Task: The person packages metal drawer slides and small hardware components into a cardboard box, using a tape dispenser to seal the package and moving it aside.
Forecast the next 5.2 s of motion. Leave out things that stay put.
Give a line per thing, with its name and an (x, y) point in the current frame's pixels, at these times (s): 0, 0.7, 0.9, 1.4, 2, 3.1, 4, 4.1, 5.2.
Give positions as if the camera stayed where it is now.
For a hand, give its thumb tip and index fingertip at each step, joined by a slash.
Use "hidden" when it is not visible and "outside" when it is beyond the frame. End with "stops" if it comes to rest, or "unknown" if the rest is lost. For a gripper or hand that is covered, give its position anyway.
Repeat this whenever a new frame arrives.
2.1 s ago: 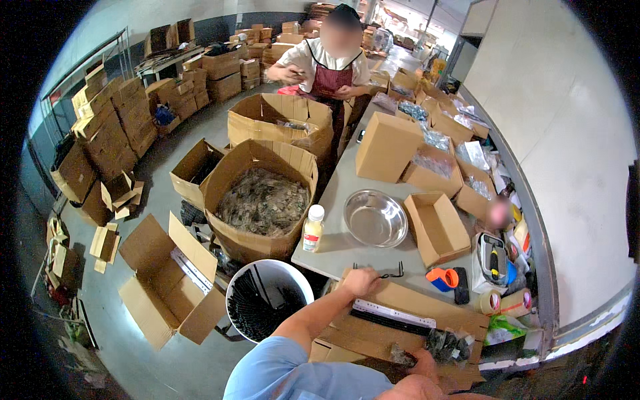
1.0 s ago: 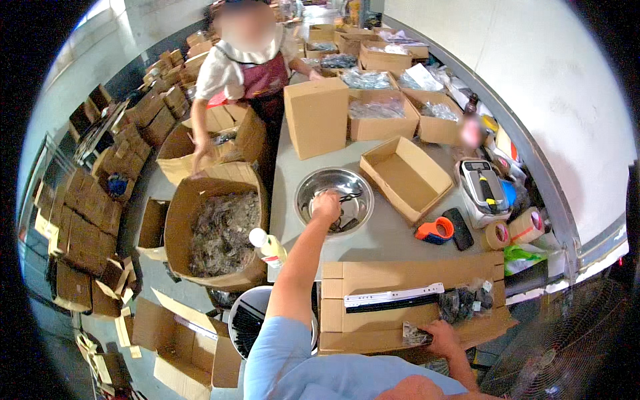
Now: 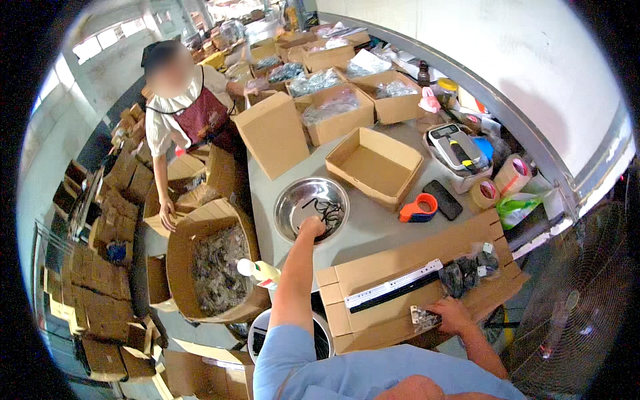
stainless steel bowl: (312, 210) (312, 210) (312, 210) (312, 210) (312, 210) (328, 205) (405, 275) (407, 268) (338, 214)
bunch of black metal hooks: (325, 212) (306, 207) (319, 201) (339, 274) (476, 263) hidden hidden hidden (453, 277)
small clear bag of screws: (424, 318) (420, 317) (423, 318) (416, 314) (422, 324) (442, 303) hidden hidden hidden
bunch of clear bags of silver hardware: hidden (334, 91) (334, 91) (334, 91) (334, 91) (328, 202) (397, 298) (400, 297) (411, 295)
left hand: (324, 229)/(318, 224) (311, 216)/(304, 219) (328, 206)/(320, 211) (349, 280)/(344, 267) (464, 273)/(469, 257) (426, 316)/(433, 301) (418, 320)/(419, 309) (418, 322)/(419, 309) (384, 316)/(390, 301)
right hand: (440, 324)/(426, 307) (434, 323)/(422, 307) (437, 326)/(426, 310) (431, 321)/(420, 304) (419, 327)/(412, 308) (355, 218)/(349, 216) (444, 267)/(441, 248) (448, 264)/(448, 244) (399, 236)/(399, 226)

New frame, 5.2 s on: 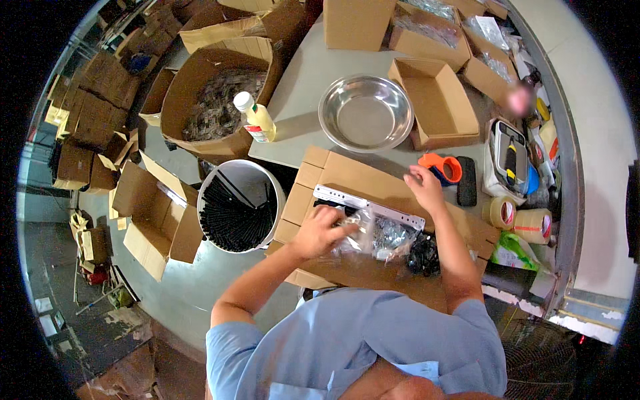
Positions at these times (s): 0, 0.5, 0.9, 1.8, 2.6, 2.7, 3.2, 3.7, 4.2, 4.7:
long folding cardboard box: (380, 230) (383, 228) (387, 228) (392, 220) (386, 231) (385, 231) (394, 233) stops
bunch of clear bags of silver hardware: (378, 236) (376, 237) (370, 235) (388, 219) hidden hidden hidden hidden hidden hidden
left hand: (339, 237)/(355, 227) (347, 254)/(364, 231) (340, 275)/(367, 252) (345, 238)/(381, 195) (346, 247)/(369, 216) (346, 247)/(372, 215) (370, 256)/(397, 215) (373, 261)/(402, 215) (377, 255)/(403, 224) (376, 253)/(403, 232)
right hand: (406, 176)/(413, 167) (422, 204)/(430, 190) (426, 210)/(436, 194) (425, 262)/(438, 218) (411, 275)/(419, 244) (421, 277)/(436, 239) (433, 279)/(456, 257) (438, 273)/(443, 268) (435, 280)/(452, 254) (427, 273)/(448, 235)

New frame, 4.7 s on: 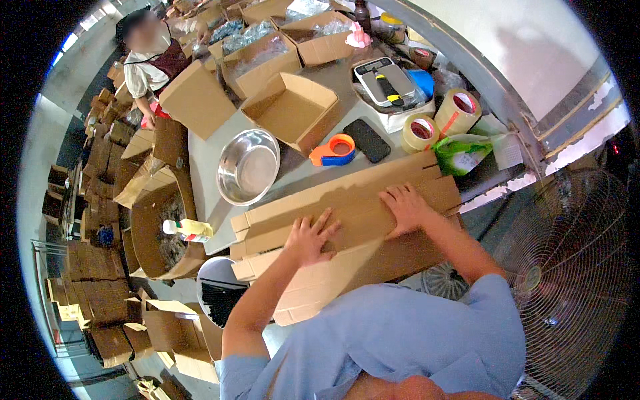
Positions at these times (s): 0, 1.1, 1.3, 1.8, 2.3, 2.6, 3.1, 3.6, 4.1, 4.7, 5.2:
long folding cardboard box: (355, 223) (341, 234) (344, 234) (345, 235) (341, 226) (335, 236) (319, 241) (325, 238) (324, 235) (318, 240) (320, 239)
orange and blue tape dispenser: (333, 150) (397, 179) (407, 195) (423, 262) (420, 279) (372, 298) (288, 244) (334, 293) (339, 237) (349, 251) (349, 251)
left hand: (332, 257)/(338, 225) (394, 238)/(401, 220) (394, 240)/(398, 222) (391, 239)/(391, 215) (411, 232)/(411, 197) (323, 262)/(330, 231) (292, 266)/(292, 242) (301, 263)/(298, 236) (310, 252)/(299, 233) (267, 246)/(250, 260) (264, 250)/(262, 256)
right hand: (393, 239)/(382, 195) (389, 169)/(387, 158) (401, 181)/(403, 175) (422, 259)/(420, 242) (420, 275)/(420, 258) (375, 290)/(370, 276) (286, 235)/(289, 223) (332, 275)/(334, 268) (324, 243)/(313, 223) (254, 253)/(243, 249) (252, 247)/(256, 243)

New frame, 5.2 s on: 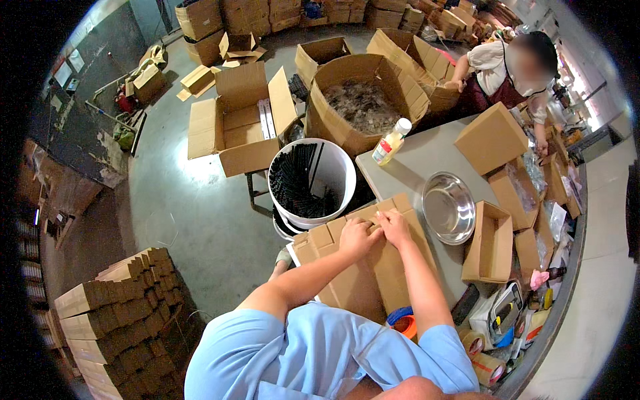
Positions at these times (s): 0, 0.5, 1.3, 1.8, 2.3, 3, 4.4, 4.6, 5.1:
long folding cardboard box: (395, 285) (393, 276) (398, 291) (402, 290) (397, 289) (397, 298) (362, 281) (366, 288) (367, 290)
orange and blue tape dispenser: (403, 323) (403, 323) (412, 251) (389, 230) (399, 259) (425, 333) (356, 279) (356, 279) (356, 270)
left hand: (380, 230)/(368, 224) (383, 224)/(376, 221) (380, 224)/(377, 217) (377, 205)/(382, 213) (371, 221)/(367, 215) (382, 248)/(390, 220) (398, 316)/(413, 310) (402, 326)/(409, 316) (410, 324)/(405, 318)
right hand: (378, 214)/(379, 215) (382, 204)/(383, 208) (396, 271)/(416, 261) (389, 251)/(399, 228) (401, 272)/(405, 249) (417, 351)/(420, 328) (384, 321)/(392, 334) (389, 325)/(392, 331) (373, 295)/(390, 287)

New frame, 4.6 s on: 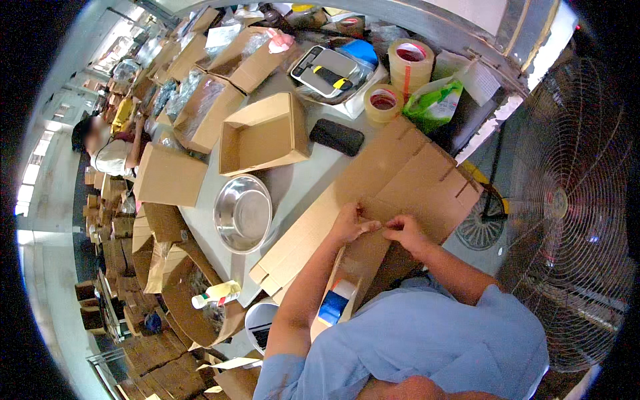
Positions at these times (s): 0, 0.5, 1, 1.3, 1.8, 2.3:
long folding cardboard box: (345, 285) (345, 289) (345, 294) (349, 288) (347, 302) (365, 282)
orange and blue tape dispenser: (335, 303) (328, 308) (364, 246) (394, 180) (378, 198) (392, 138)
left hand: (377, 225)/(367, 215) (373, 217)/(369, 221) (369, 214)/(370, 218) (369, 216)/(367, 218) (397, 243)/(380, 224) (407, 232)/(377, 223)
right hand: (383, 235)/(391, 221) (337, 309)/(326, 290) (365, 241)/(366, 227) (394, 173)/(396, 161) (370, 196)/(376, 180) (396, 148)/(403, 139)

